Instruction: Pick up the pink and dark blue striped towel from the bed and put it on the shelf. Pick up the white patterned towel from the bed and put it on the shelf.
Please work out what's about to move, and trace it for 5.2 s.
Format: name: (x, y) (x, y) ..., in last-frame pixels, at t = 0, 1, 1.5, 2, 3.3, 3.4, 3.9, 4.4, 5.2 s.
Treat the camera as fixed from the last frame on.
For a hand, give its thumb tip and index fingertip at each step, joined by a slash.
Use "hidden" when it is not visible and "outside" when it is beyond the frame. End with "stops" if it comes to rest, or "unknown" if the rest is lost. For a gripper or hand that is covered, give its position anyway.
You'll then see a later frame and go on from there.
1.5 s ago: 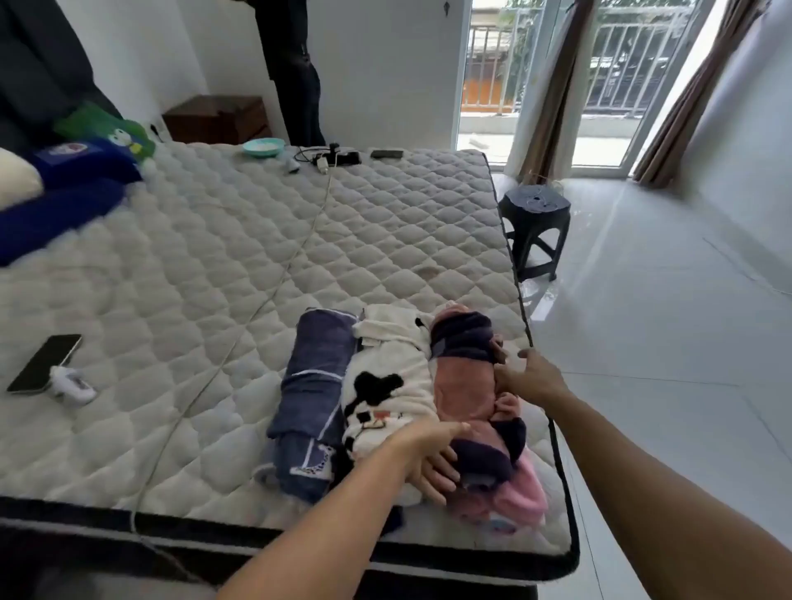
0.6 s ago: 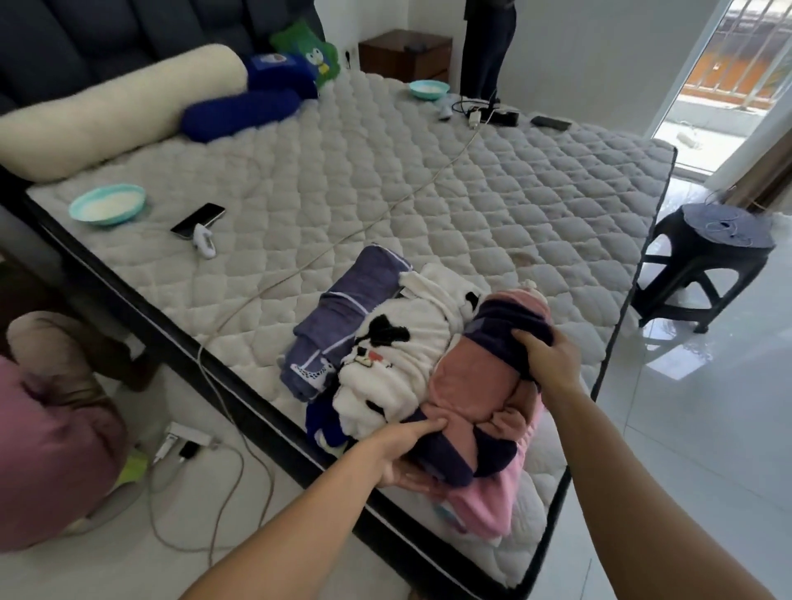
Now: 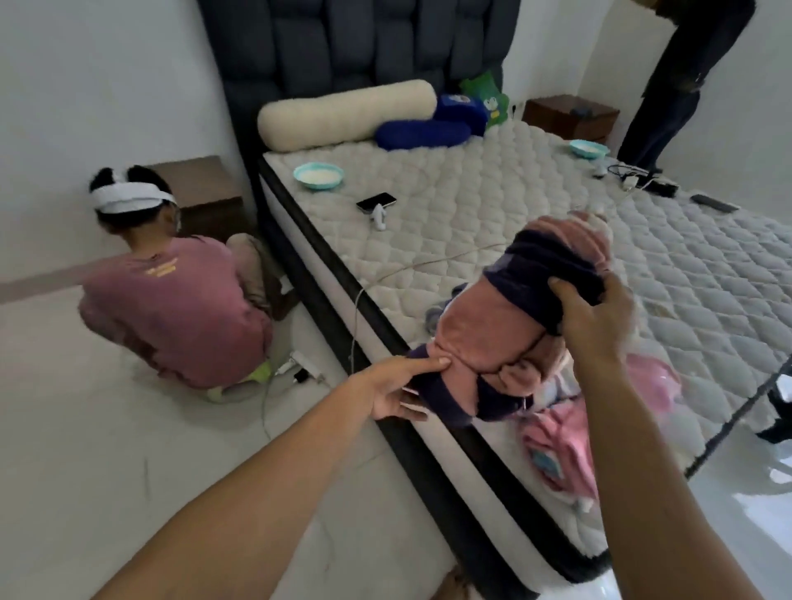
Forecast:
pink and dark blue striped towel: (514, 322) outside outside outside outside outside outside stops
white patterned towel: (553, 386) (553, 386) (553, 386) (553, 386) (553, 386) (553, 386) (553, 386) (553, 386) (547, 340)
left hand: (451, 366)/(443, 371) outside outside outside unknown
right hand: (549, 273)/(563, 278) outside unknown

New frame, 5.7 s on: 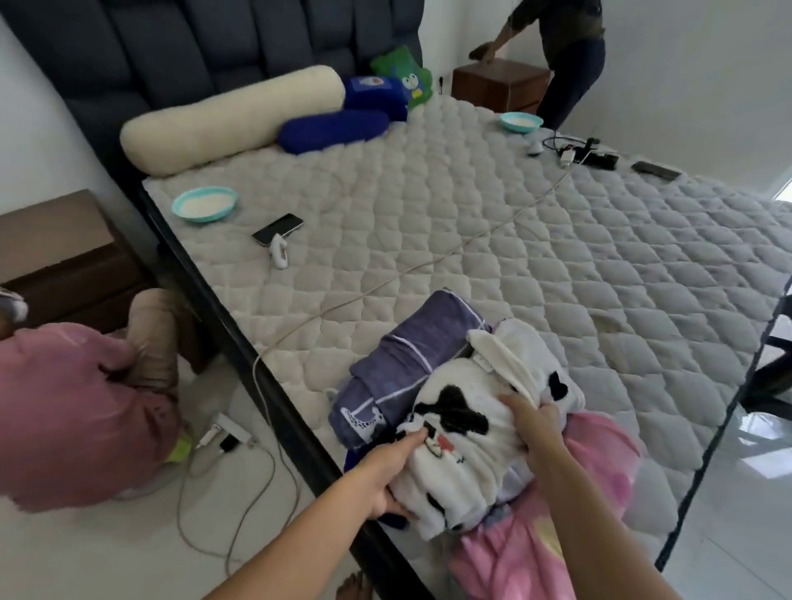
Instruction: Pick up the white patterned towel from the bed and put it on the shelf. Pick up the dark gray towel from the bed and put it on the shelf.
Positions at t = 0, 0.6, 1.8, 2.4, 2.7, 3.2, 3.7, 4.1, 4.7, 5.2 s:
white patterned towel: (480, 423) (386, 325) hidden hidden hidden hidden hidden hidden hidden hidden
left hand: (433, 428)/(430, 453) (320, 412)/(336, 404) unknown
right hand: (501, 394)/(522, 399) (401, 313)/(431, 293) unknown

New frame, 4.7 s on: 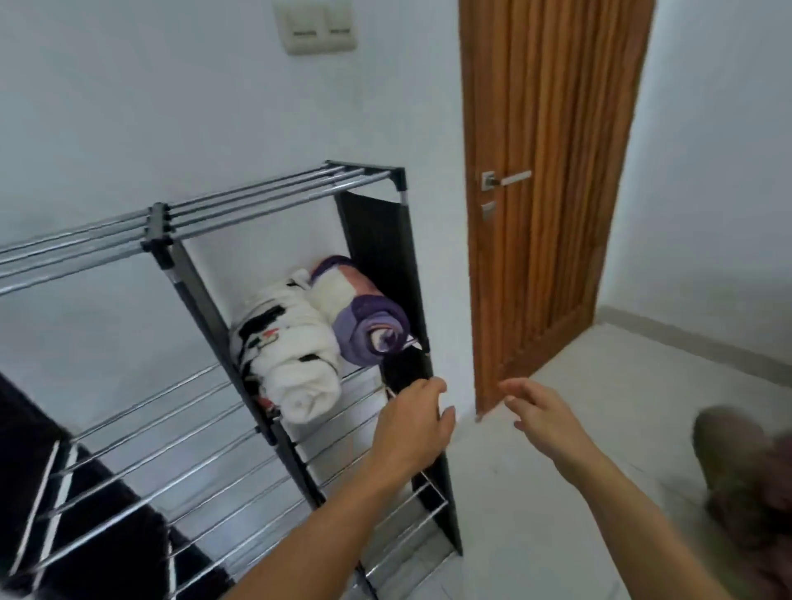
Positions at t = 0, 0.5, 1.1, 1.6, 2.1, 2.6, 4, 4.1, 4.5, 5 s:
dark gray towel with white trim: hidden hidden hidden hidden hidden hidden outside (154, 567) (154, 467) (173, 457)

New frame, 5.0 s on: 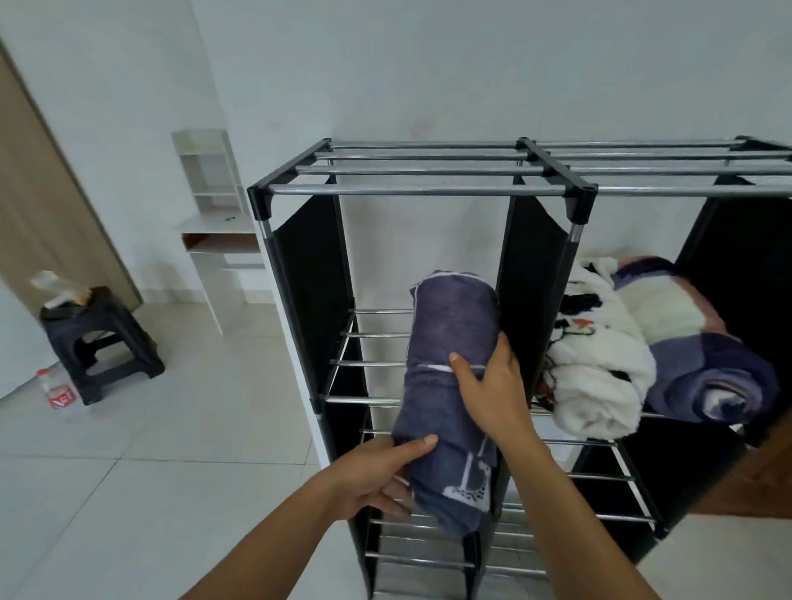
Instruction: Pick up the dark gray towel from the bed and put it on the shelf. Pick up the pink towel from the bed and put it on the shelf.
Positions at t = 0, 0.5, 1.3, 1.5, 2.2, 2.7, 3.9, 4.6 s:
dark gray towel with white trim: (450, 390) (443, 386) (463, 333) (460, 331) (465, 310) stops
left hand: (441, 439)/(432, 450) (418, 357)/(417, 370) (450, 329)/(455, 318) (449, 328)/(452, 316) outside unknown
right hand: (453, 352)/(499, 326) (453, 353)/(490, 349) (479, 328)/(492, 312) (477, 344)/(493, 324) outside unknown

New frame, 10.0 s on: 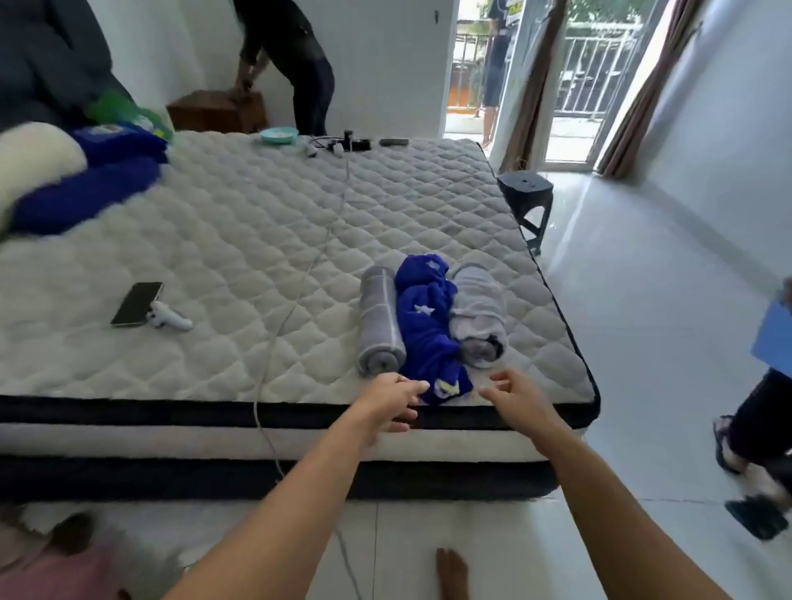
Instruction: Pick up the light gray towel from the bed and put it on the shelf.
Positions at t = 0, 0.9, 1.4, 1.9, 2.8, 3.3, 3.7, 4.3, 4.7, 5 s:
light gray towel: (478, 314) (475, 302) (478, 273) (333, 314) hidden hidden hidden hidden hidden hidden
left hand: (428, 383)/(421, 392) (481, 313)/(482, 328) (481, 303)/(471, 321) (362, 410)/(330, 412) unknown
right hand: (478, 385)/(485, 378) (469, 280)/(486, 291) (478, 252)/(489, 259) (340, 290)/(341, 276) unknown

